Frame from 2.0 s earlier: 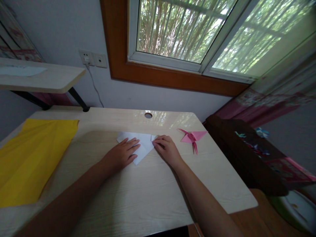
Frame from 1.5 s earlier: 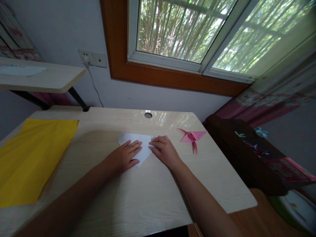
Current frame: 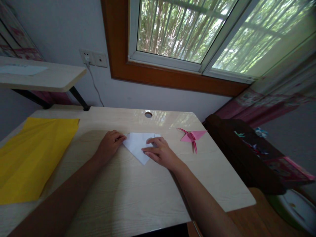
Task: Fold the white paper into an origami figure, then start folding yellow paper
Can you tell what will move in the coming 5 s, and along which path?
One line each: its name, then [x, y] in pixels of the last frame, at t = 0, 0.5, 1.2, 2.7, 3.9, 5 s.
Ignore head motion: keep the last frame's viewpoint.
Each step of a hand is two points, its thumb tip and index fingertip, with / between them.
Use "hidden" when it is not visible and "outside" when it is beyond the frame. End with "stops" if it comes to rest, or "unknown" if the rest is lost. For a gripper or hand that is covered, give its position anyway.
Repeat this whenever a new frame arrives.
white origami paper: [141, 145] [142, 145] [143, 147] [142, 151] [143, 155] [146, 146]
left hand: [126, 137]/[126, 139] [126, 140]/[127, 138] [125, 142]/[126, 143] [129, 150]/[125, 139] [130, 152]/[126, 127] [129, 144]/[130, 138]
right hand: [147, 154]/[143, 151] [151, 147]/[147, 146] [159, 141]/[158, 141] [156, 149]/[156, 135] [156, 150]/[156, 146] [160, 146]/[160, 143]

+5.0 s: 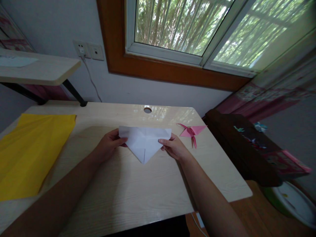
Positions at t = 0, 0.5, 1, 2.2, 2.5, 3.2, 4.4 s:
white origami paper: [145, 142] [144, 147] [146, 145] [142, 130] [141, 128] [142, 129] [146, 131]
left hand: [128, 139]/[129, 133] [125, 141]/[125, 140] [129, 148]/[131, 137] [126, 134]/[123, 139] [125, 133]/[124, 138] [124, 133]/[122, 137] [124, 140]/[132, 132]
right hand: [159, 141]/[159, 138] [161, 142]/[162, 139] [162, 138]/[161, 135] [158, 137]/[156, 141] [158, 136]/[157, 141] [160, 134]/[161, 137] [167, 130]/[166, 130]

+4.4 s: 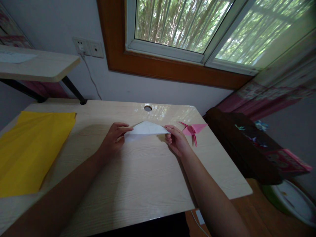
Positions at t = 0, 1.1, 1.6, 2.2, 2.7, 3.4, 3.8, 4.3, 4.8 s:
white origami paper: [146, 129] [144, 135] [143, 134] [142, 135] [144, 130] [142, 134] [143, 129] [146, 127] [145, 125]
left hand: [124, 138]/[132, 130] [131, 146]/[138, 137] [125, 135]/[128, 131] [126, 136]/[130, 132] [128, 138]/[130, 137] [130, 142]/[132, 138] [130, 140]/[131, 139] [128, 136]/[121, 131] [127, 134]/[121, 130]
right hand: [168, 128]/[166, 128] [169, 128]/[167, 127] [169, 128]/[166, 126] [162, 135]/[162, 133] [164, 135]/[163, 134] [161, 138]/[160, 136] [161, 136]/[160, 134] [163, 132]/[168, 129] [163, 132]/[168, 128]

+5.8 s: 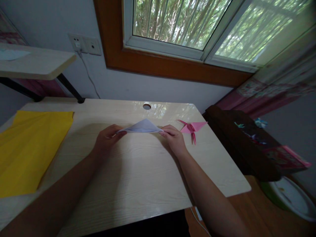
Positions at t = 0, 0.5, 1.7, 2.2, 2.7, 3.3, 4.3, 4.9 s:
white origami paper: [144, 126] [143, 129] [142, 128] [143, 127] [142, 129] [140, 131] [143, 130] [142, 136]
left hand: [125, 133]/[125, 133] [127, 132]/[126, 140] [129, 136]/[130, 129] [127, 132]/[130, 127] [126, 132]/[127, 124] [124, 131]/[126, 130] [115, 122]/[128, 128] [125, 130]/[122, 136]
right hand: [160, 132]/[159, 132] [158, 133]/[158, 137] [161, 129]/[159, 128] [161, 129]/[159, 128] [161, 130]/[160, 127] [153, 137]/[152, 132] [161, 132]/[160, 129] [160, 131]/[161, 135]

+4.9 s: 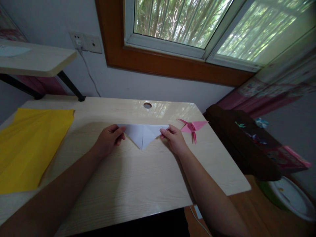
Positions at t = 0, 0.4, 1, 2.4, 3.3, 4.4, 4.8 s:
white origami paper: [143, 134] [142, 136] [137, 130] [139, 137] [138, 137] [139, 138] [141, 139]
left hand: [126, 128]/[123, 134] [122, 126]/[121, 133] [119, 124]/[118, 125] [127, 131]/[128, 131] [131, 133]/[127, 122] [130, 134]/[136, 124] [131, 138]/[139, 126]
right hand: [161, 130]/[162, 133] [163, 128]/[162, 136] [158, 133]/[160, 134] [150, 142]/[146, 140] [144, 144]/[144, 145] [149, 136]/[146, 129] [152, 137]/[146, 130]

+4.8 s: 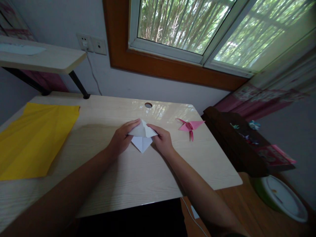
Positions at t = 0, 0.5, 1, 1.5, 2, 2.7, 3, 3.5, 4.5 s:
white origami paper: [142, 134] [142, 129] [142, 130] [141, 129] [146, 129] [145, 131] [146, 132] [147, 136] [148, 131]
left hand: [133, 133]/[141, 122] [134, 126]/[135, 125] [132, 127]/[133, 127] [126, 132]/[133, 124] [133, 136]/[141, 126] [133, 135]/[138, 127] [134, 138]/[141, 134] [136, 143]/[147, 139] [138, 139]/[140, 126]
right hand: [153, 134]/[147, 126] [155, 133]/[150, 123] [154, 131]/[151, 127] [156, 136]/[151, 129] [157, 134]/[154, 125] [156, 134]/[152, 126] [154, 134]/[149, 127] [147, 142]/[143, 130] [150, 135]/[148, 135]

